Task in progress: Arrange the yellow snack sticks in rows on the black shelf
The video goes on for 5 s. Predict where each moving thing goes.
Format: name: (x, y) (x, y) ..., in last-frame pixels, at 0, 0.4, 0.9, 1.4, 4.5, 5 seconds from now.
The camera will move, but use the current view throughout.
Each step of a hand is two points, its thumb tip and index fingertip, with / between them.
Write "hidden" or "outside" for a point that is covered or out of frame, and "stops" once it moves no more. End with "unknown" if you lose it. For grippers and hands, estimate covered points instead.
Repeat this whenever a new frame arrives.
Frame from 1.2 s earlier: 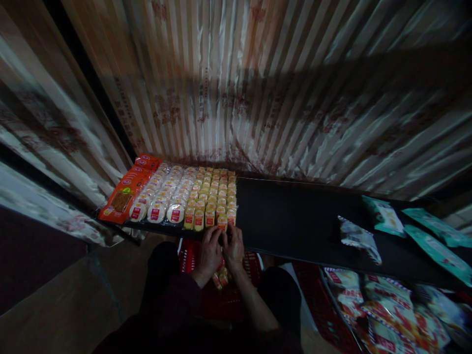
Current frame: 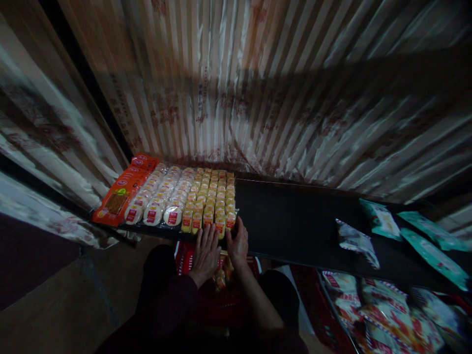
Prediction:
left hand: (218, 247)/(220, 231) (219, 241)/(222, 227) (219, 238)/(222, 221) (221, 238)/(224, 221) (204, 284)/(211, 276) (206, 287)/(213, 272)
right hand: (229, 229)/(239, 217) (232, 230)/(235, 218) (236, 224)/(239, 215) (230, 217)/(235, 210) (223, 269)/(219, 269) unknown

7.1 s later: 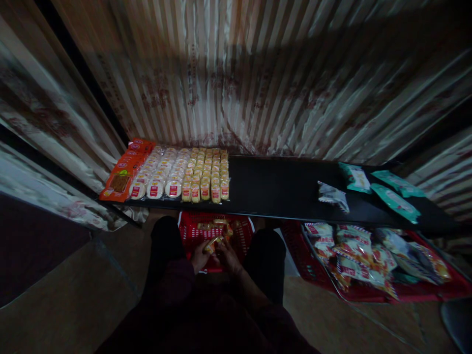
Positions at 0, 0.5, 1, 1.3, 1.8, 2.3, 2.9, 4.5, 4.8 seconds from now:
yellow snack stick with red label: (212, 245) (212, 251) (213, 247) (213, 248) (211, 249) (206, 248) (204, 249) (221, 239) (224, 234)
left hand: (213, 252)/(213, 241) (208, 250)/(208, 239) (204, 244)/(205, 239) (206, 245)/(206, 241) (210, 248)/(212, 243) (207, 241)/(212, 243) (202, 236)/(210, 242) (219, 240)/(219, 236) (223, 237)/(223, 232)

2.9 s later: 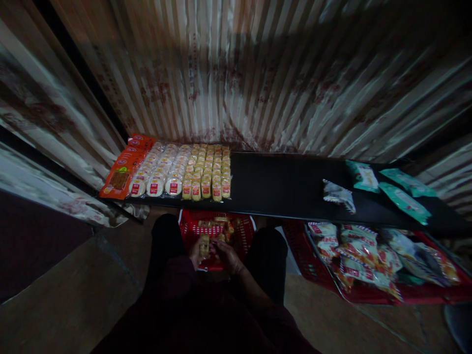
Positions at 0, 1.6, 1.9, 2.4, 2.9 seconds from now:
yellow snack stick with red label: (204, 247) (222, 238) (225, 233) (238, 220) (247, 200)
left hand: (202, 234)/(211, 240) (220, 239)/(220, 234) (224, 236)/(224, 231) (235, 226)/(236, 219) (247, 206)/(246, 199)
right hand: (216, 243)/(212, 240) (225, 241)/(223, 235) (228, 239)/(226, 233) (238, 228)/(240, 219) (248, 207)/(249, 200)

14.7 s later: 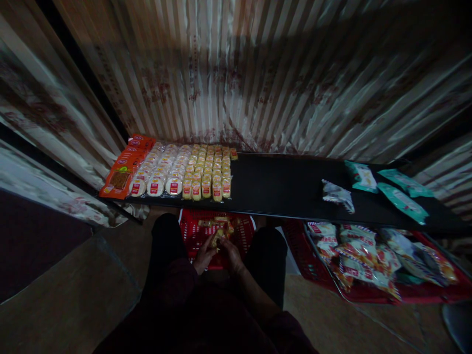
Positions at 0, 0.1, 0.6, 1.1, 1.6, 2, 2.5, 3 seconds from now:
yellow snack stick with red label: (217, 239) (217, 239) (225, 236) (225, 237) (229, 236) (233, 233) (241, 221) (248, 199)
left hand: (216, 251)/(213, 234) (216, 252)/(215, 235) (218, 253)/(221, 239) (218, 253)/(223, 243) (223, 250)/(227, 238) (226, 246)/(229, 234) (234, 234)/(238, 222) (242, 212)/(247, 201)
right hand: (221, 240)/(219, 239) (221, 240)/(220, 238) (221, 240)/(221, 236) (224, 239)/(226, 235) (230, 239)/(229, 233) (235, 239)/(236, 232) (244, 228)/(246, 220) (250, 205)/(251, 199)

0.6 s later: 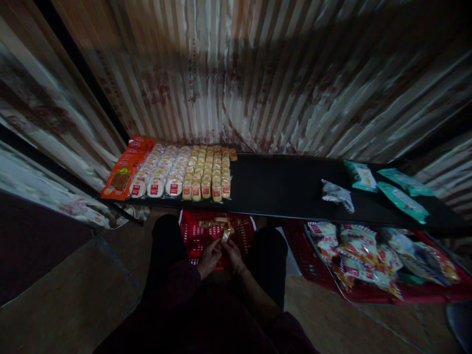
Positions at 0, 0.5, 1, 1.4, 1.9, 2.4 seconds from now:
yellow snack stick with red label: (225, 237) (226, 237) (229, 237) (233, 233) (241, 221) (248, 200)
left hand: (219, 254)/(221, 239) (218, 253)/(223, 243) (223, 251)/(228, 238) (226, 247)/(230, 235) (234, 234)/(238, 222) (242, 212)/(247, 201)
right hand: (222, 240)/(221, 237) (225, 240)/(226, 236) (230, 239)/(229, 233) (235, 239)/(236, 232) (244, 228)/(246, 220) (249, 205)/(251, 199)

